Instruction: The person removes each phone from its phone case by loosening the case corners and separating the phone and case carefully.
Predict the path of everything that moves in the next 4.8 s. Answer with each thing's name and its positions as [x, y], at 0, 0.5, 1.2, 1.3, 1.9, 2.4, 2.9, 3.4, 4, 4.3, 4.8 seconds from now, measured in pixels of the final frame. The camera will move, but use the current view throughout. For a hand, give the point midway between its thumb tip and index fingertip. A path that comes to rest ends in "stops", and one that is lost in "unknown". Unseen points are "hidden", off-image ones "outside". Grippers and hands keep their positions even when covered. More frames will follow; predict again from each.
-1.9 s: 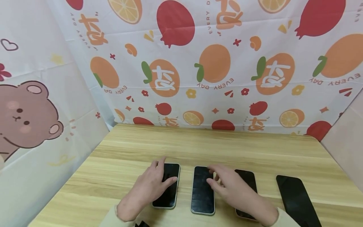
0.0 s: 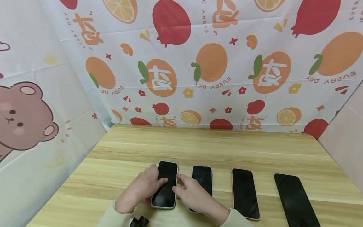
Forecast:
black-screen smartphone: [166, 185] [167, 180] [198, 172] [204, 174] [216, 178] [217, 177] [208, 164] [208, 161] stops
light blue phone case: [166, 186] [167, 181] [198, 173] [204, 174] [216, 178] [217, 178] [208, 165] [208, 162] [207, 161] [209, 162] [205, 162]
left hand: [152, 179] [157, 170] [185, 160] [191, 160] [203, 166] [204, 165] [193, 154] stops
right hand: [164, 182] [167, 178] [202, 159] [208, 158] [222, 158] [220, 156] [203, 173] [205, 175] [205, 173] [210, 166] [207, 169]

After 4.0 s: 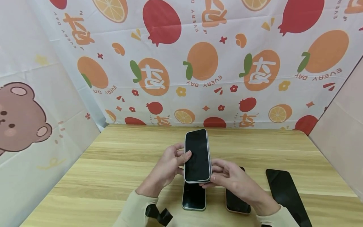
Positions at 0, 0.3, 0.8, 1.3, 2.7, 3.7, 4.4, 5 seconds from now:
black-screen smartphone: [197, 156] [200, 157] [199, 157] [201, 157] [200, 145] stops
light blue phone case: [197, 157] [200, 158] [196, 159] [191, 156] [160, 171] [156, 180] [156, 181] [160, 175]
left hand: [184, 150] [185, 150] [185, 152] [184, 152] [148, 164] [144, 177] [142, 175] [154, 168]
right hand: [196, 170] [201, 163] [198, 166] [199, 164] [199, 149] [197, 151] stops

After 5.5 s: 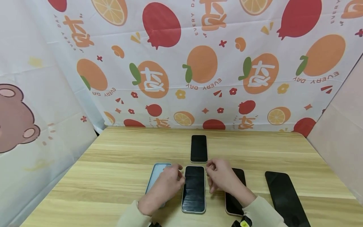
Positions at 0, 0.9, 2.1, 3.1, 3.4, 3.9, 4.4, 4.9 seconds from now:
black-screen smartphone: [194, 189] [195, 188] [210, 182] [205, 182] [207, 183] [207, 184] [205, 182] [203, 176]
light blue phone case: [194, 190] [195, 188] [210, 183] [205, 182] [207, 184] [207, 184] [205, 183] [203, 177]
left hand: [173, 175] [184, 178] [199, 167] [195, 167] [196, 168] [198, 167] [194, 167] [190, 163]
right hand: [195, 169] [191, 185] [211, 159] [207, 157] [210, 159] [212, 157] [208, 159] [201, 176]

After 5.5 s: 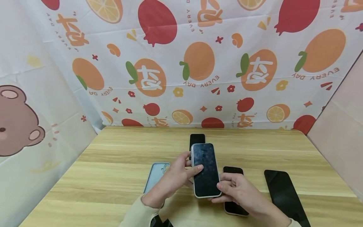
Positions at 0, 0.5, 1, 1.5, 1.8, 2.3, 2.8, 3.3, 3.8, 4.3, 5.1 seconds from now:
black-screen smartphone: [205, 170] [205, 170] [204, 169] [205, 169] [207, 170] [206, 170] [207, 171] [208, 169] [210, 166] [220, 156] [218, 149]
light blue phone case: [205, 171] [205, 171] [204, 169] [207, 167] [209, 169] [205, 166] [203, 170] [204, 170] [202, 173] [204, 171] [193, 186]
left hand: [191, 159] [189, 158] [189, 159] [190, 160] [192, 162] [192, 162] [191, 163] [190, 161] [187, 159] [183, 163] [182, 170]
right hand: [204, 184] [204, 184] [203, 180] [204, 183] [206, 177] [206, 175] [208, 174] [209, 173] [211, 169] [220, 160] [216, 150]

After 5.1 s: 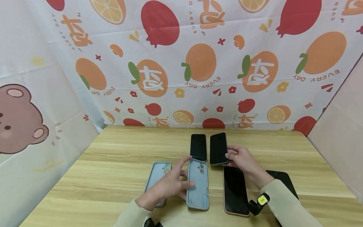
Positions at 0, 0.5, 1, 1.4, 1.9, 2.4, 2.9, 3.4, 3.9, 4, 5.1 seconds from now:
light blue phone case: [198, 184] [197, 186] [197, 186] [199, 197] stops
left hand: [184, 169] [184, 174] [181, 175] [179, 170] [185, 163] [200, 160] [214, 174] [216, 175] [221, 176] [222, 177] [222, 171]
right hand: [217, 150] [219, 151] [219, 150] [220, 150] [220, 152] [225, 159] [231, 176] [230, 177] [224, 173] [223, 173] [234, 160]

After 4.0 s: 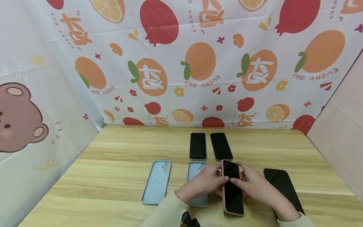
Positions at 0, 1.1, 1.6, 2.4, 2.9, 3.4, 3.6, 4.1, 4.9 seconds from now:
smartphone in pink case: [233, 187] [233, 183] [232, 183] [231, 182] [225, 176] [223, 171] stops
left hand: [221, 175] [222, 169] [221, 170] [219, 169] [213, 164] [209, 161] stops
right hand: [222, 171] [233, 158] [236, 157] [232, 156] [223, 166] [223, 180] [222, 183] [222, 184] [223, 179]

